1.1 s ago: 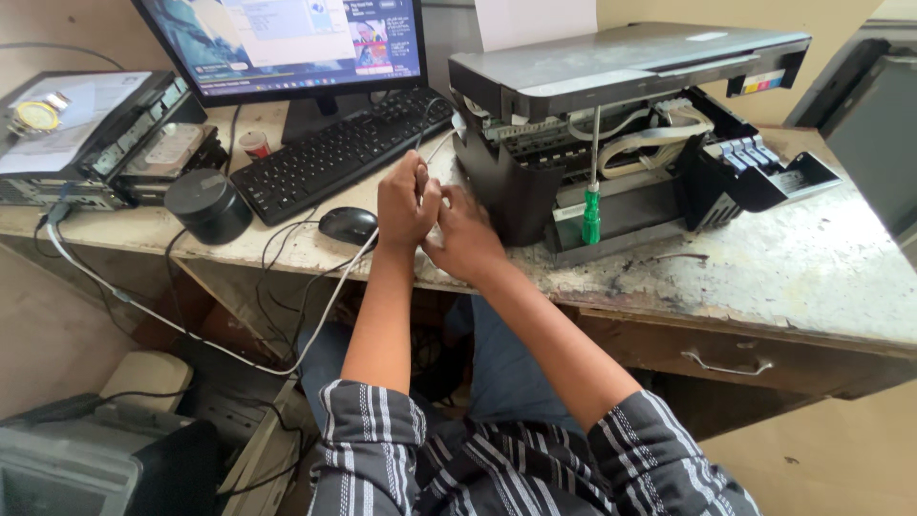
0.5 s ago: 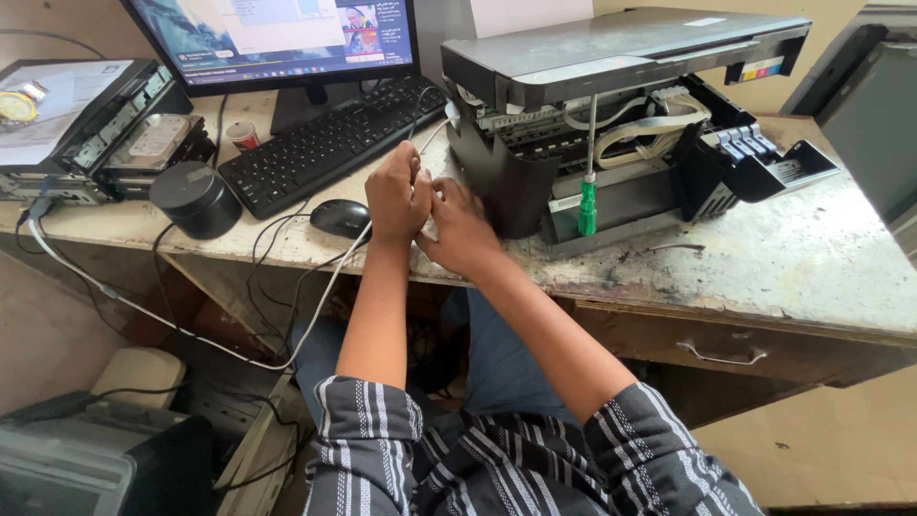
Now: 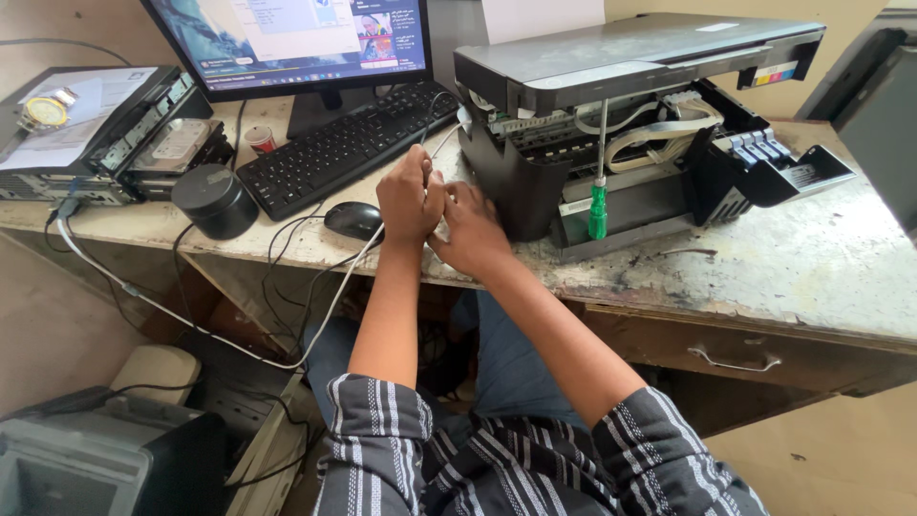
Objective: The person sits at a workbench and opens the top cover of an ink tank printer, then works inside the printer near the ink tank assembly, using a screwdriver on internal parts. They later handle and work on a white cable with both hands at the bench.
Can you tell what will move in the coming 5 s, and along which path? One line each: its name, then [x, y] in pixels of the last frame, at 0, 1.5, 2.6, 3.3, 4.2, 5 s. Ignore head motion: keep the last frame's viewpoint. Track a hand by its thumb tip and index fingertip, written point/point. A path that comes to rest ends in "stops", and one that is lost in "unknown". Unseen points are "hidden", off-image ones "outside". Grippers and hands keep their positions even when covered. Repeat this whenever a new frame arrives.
left hand: [435, 172]/[427, 169] [434, 168]/[428, 165] [441, 166]/[428, 174] [435, 169]/[430, 182] [436, 168]/[434, 165] [430, 161]/[435, 133]
right hand: [430, 240]/[435, 184] [431, 236]/[436, 189] [432, 230]/[436, 177] [433, 227]/[429, 178] [429, 240]/[439, 189] [427, 240]/[431, 203]

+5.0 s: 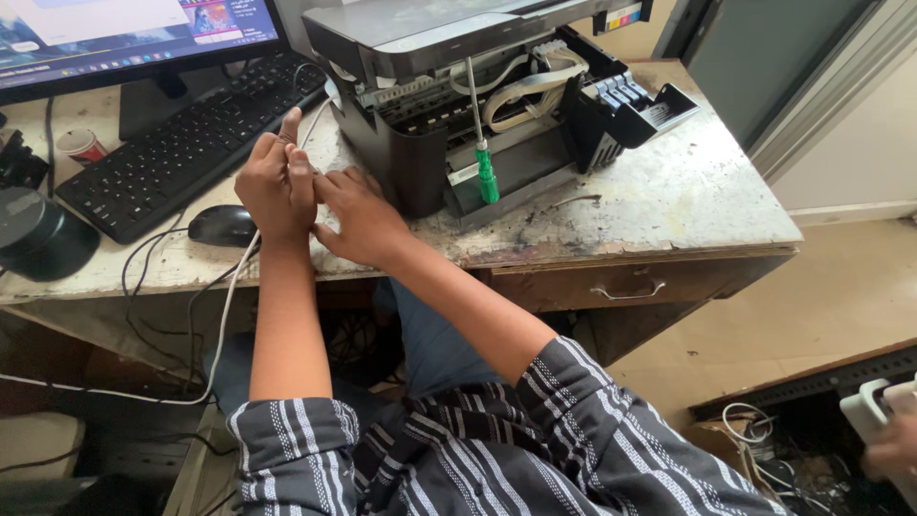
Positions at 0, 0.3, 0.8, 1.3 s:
left hand: [294, 144]/[295, 111] [289, 144]/[282, 109] [326, 151]/[316, 142] [327, 151]/[318, 178]
right hand: [317, 230]/[312, 190] [323, 218]/[308, 141] [471, 155]/[474, 125] [524, 141]/[528, 139]

